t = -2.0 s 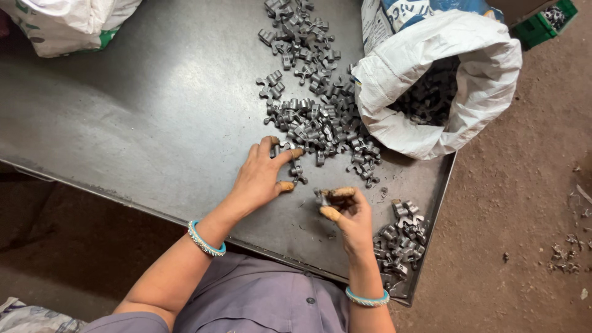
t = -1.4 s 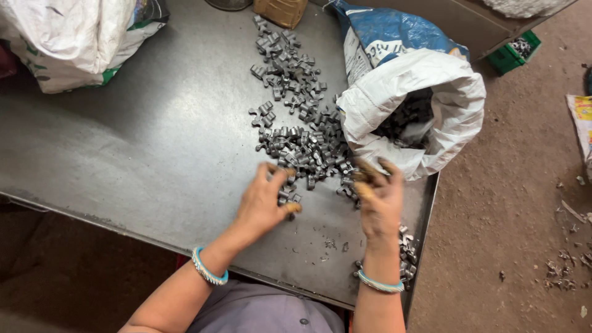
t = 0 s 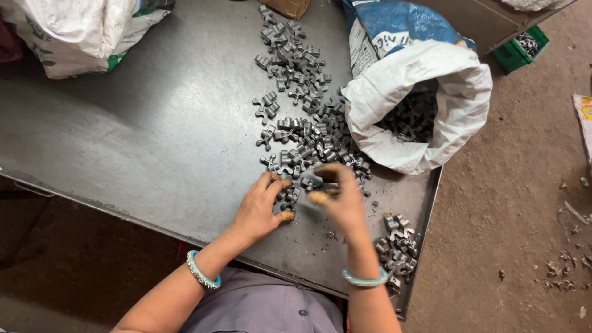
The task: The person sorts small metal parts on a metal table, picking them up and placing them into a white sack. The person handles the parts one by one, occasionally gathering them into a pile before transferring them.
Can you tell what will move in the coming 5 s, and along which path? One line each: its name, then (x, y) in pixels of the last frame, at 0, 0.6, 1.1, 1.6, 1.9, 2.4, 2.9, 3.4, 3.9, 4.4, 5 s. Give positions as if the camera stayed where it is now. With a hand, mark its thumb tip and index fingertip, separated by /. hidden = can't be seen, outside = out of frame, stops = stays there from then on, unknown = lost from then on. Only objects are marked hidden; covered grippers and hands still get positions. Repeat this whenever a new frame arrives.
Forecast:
small metal part: (290, 197) (323, 211) (316, 217) hidden hidden hidden hidden hidden hidden hidden hidden
small metal part: hidden hidden (295, 191) (292, 200) (299, 221) (319, 220) (426, 131) hidden hidden hidden hidden
small metal part: hidden hidden hidden hidden (292, 195) (292, 199) (305, 201) (316, 205) (429, 112) hidden hidden
small metal part: hidden hidden hidden hidden hidden hidden hidden hidden hidden (333, 180) (332, 216)
left hand: (290, 214)/(288, 183) (307, 217)/(308, 198) (301, 219)/(300, 209) (281, 206)/(284, 180) (282, 212)/(288, 186) (290, 214)/(294, 191) (296, 216)/(299, 193) (284, 183)/(296, 149) (296, 209)/(304, 173) (297, 162)/(305, 130) (285, 195)/(285, 170)
right hand: (317, 196)/(329, 171) (332, 221)/(340, 205) (322, 221)/(325, 212) (312, 206)/(316, 189) (308, 228)/(312, 213) (322, 224)/(330, 212) (350, 186)/(362, 172) (314, 215)/(328, 203) (355, 163)/(362, 154) (329, 181)/(335, 172) (341, 199)/(343, 195)

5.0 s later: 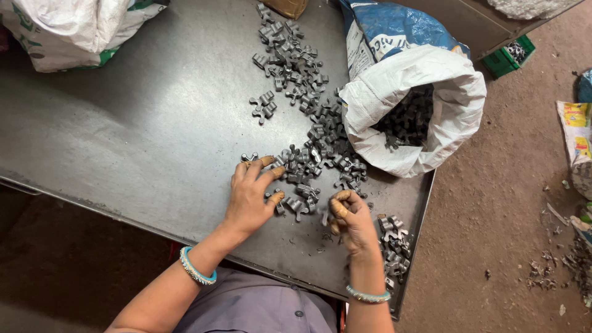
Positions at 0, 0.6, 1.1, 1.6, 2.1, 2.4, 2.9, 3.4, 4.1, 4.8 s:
small metal part: (307, 194) (303, 190) (318, 201) (323, 210) hidden hidden hidden hidden hidden hidden
small metal part: hidden hidden hidden (303, 202) (303, 202) (302, 212) (324, 220) hidden hidden hidden
small metal part: hidden hidden hidden hidden (275, 199) (277, 200) (299, 220) (299, 218) (319, 222) hidden
small metal part: (249, 160) (251, 164) (251, 164) (251, 164) (251, 164) (251, 164) (251, 164) (251, 167) (267, 188) (266, 190)
left hand: (281, 196)/(282, 170) (285, 197)/(286, 172) (307, 215)/(303, 196) (301, 209)/(306, 214) (287, 201)/(279, 190) (285, 214)/(279, 187) (292, 215)/(289, 192) (259, 189)/(254, 150) (273, 201)/(268, 178) (271, 203)/(269, 179)
right hand: (336, 200)/(338, 196) (304, 194)/(311, 183) (327, 209)/(331, 189) (335, 209)/(328, 206) (356, 183)/(368, 171) (312, 216)/(319, 207) (333, 224)/(331, 214) (313, 227)/(303, 220) (333, 229)/(328, 216) (294, 204)/(304, 191)

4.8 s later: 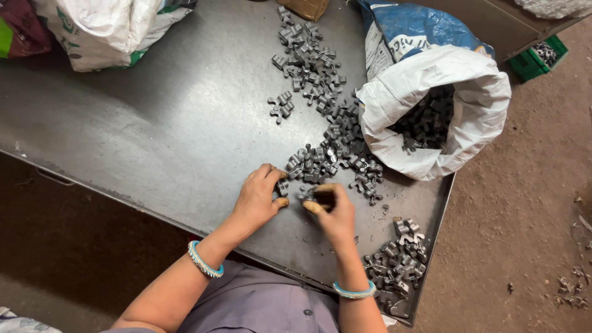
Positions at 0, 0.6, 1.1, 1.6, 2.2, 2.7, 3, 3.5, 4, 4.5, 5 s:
small metal part: (308, 195) (372, 178) hidden hidden hidden hidden hidden hidden hidden hidden hidden
small metal part: (281, 188) (307, 209) (310, 212) (310, 212) (310, 212) (324, 213) (328, 222) hidden hidden hidden hidden
small metal part: hidden hidden (319, 190) (341, 214) (440, 120) hidden hidden hidden hidden hidden hidden
small metal part: hidden hidden hidden hidden hidden (312, 188) (312, 188) (315, 192) (338, 216) (420, 150) hidden
small metal part: hidden hidden hidden hidden hidden hidden hidden (290, 177) (285, 196) (285, 204) (318, 216)
left hand: (286, 201)/(284, 177) (312, 221)/(309, 194) (296, 206)/(299, 157) (308, 216)/(311, 184) (299, 209)/(297, 177) (298, 185)/(303, 153) (299, 189)/(302, 164) (293, 190)/(294, 170) (286, 205)/(283, 189) (294, 202)/(294, 201) (305, 204)/(311, 207)
right hand: (308, 203)/(319, 190) (380, 183)/(384, 166) (317, 196)/(323, 183) (354, 219)/(357, 206) (393, 185)/(396, 173) (325, 221)/(334, 207) (339, 217)/(336, 206) (306, 202)/(318, 184) (348, 220)/(351, 208) (397, 194)/(406, 174) (332, 219)/(333, 211)

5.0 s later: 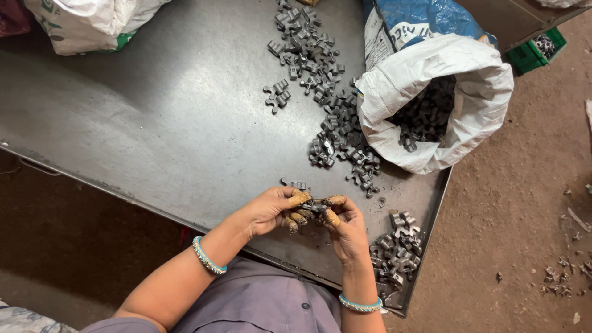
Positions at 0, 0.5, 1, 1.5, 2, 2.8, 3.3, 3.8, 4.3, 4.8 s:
small metal part: (314, 208) (410, 133) hidden hidden hidden hidden hidden hidden hidden hidden
small metal part: (294, 185) (294, 185) (317, 188) (338, 207) hidden hidden hidden hidden hidden hidden
small metal part: hidden hidden hidden hidden (329, 169) (372, 175) hidden hidden hidden hidden
small metal part: hidden hidden hidden hidden hidden (311, 190) (319, 194) (325, 207) hidden hidden
small metal part: hidden hidden hidden hidden hidden hidden hidden (317, 168) (317, 168) (333, 199)
left hand: (301, 196)/(307, 199) (287, 178)/(282, 164) (312, 122)/(308, 90) (333, 160)/(342, 137) (307, 171)/(320, 151) (289, 174)/(309, 159) (296, 199)/(306, 170) (311, 213)/(306, 199) (296, 201)/(293, 167) (293, 201)/(296, 163)
right hand: (328, 212)/(329, 203) (371, 172)/(380, 163) (316, 199)/(329, 186) (349, 207)/(342, 199) (326, 182)/(336, 157) (368, 189)/(372, 175) (317, 206)/(331, 187) (336, 211)/(336, 200) (328, 174)/(345, 150) (337, 203)/(343, 192)

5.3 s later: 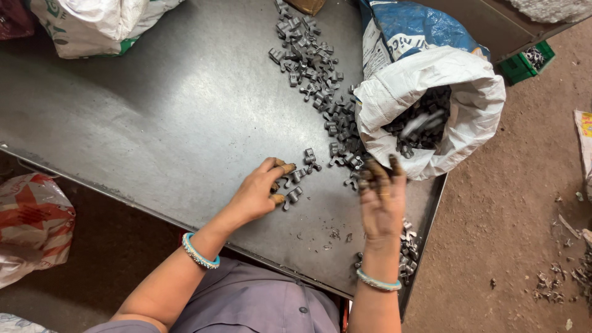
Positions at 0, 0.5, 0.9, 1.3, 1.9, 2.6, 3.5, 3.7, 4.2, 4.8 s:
small metal part: (293, 196) (303, 203) (314, 213) (314, 209) (420, 237) hidden hidden hidden hidden hidden
pile of small metal parts: (324, 96) (324, 96) (324, 96) (324, 96) (324, 96) (324, 112) (294, 164) (292, 164) (296, 167) (291, 141)
left hand: (282, 198)/(293, 167) (289, 201)/(299, 175) (301, 206)/(303, 196) (298, 209)/(300, 200) (312, 179)/(315, 157) (342, 147)/(353, 107) (329, 34)/outside (335, 55)/(327, 19) (325, 128)/(324, 112) (268, 217)/(265, 180)
right hand: (359, 181)/(370, 161) (308, 214)/(319, 197) (328, 214)/(325, 205) (318, 220)/(332, 207) (424, 236)/(440, 240) (339, 164)/(375, 157) (296, 213)/(343, 180) (297, 214)/(342, 181) (310, 213)/(343, 183) (326, 212)/(335, 195)

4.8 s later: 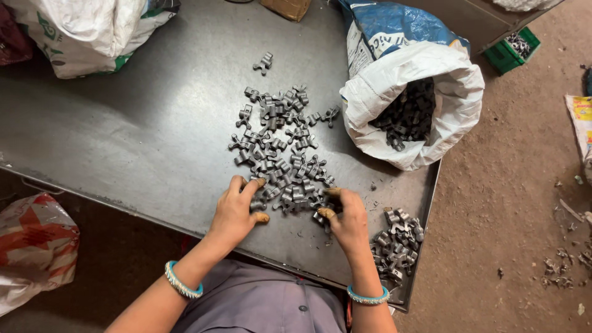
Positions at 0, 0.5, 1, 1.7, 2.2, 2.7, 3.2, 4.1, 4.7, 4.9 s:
small metal part: hidden hidden hidden (318, 219) (324, 215) (323, 230) hidden hidden hidden hidden
small metal part: hidden hidden hidden hidden hidden (326, 201) (328, 212) (318, 219) (369, 171) hidden
left hand: (268, 218)/(262, 181) (273, 189)/(269, 161) (288, 222)/(285, 202) (295, 211)/(296, 190) (311, 223)/(311, 207) (303, 221)/(298, 215) (292, 210)/(288, 201) (301, 207)/(305, 211) (295, 207)/(291, 207) (296, 206)/(291, 201)
right hand: (324, 209)/(332, 191) (339, 216)/(346, 208) (334, 221)/(331, 212) (323, 227)/(323, 215) (340, 220)/(343, 212) (328, 225)/(333, 216) (320, 221)/(331, 209) (334, 218)/(333, 207) (361, 190)/(373, 176) (330, 197)/(337, 178)

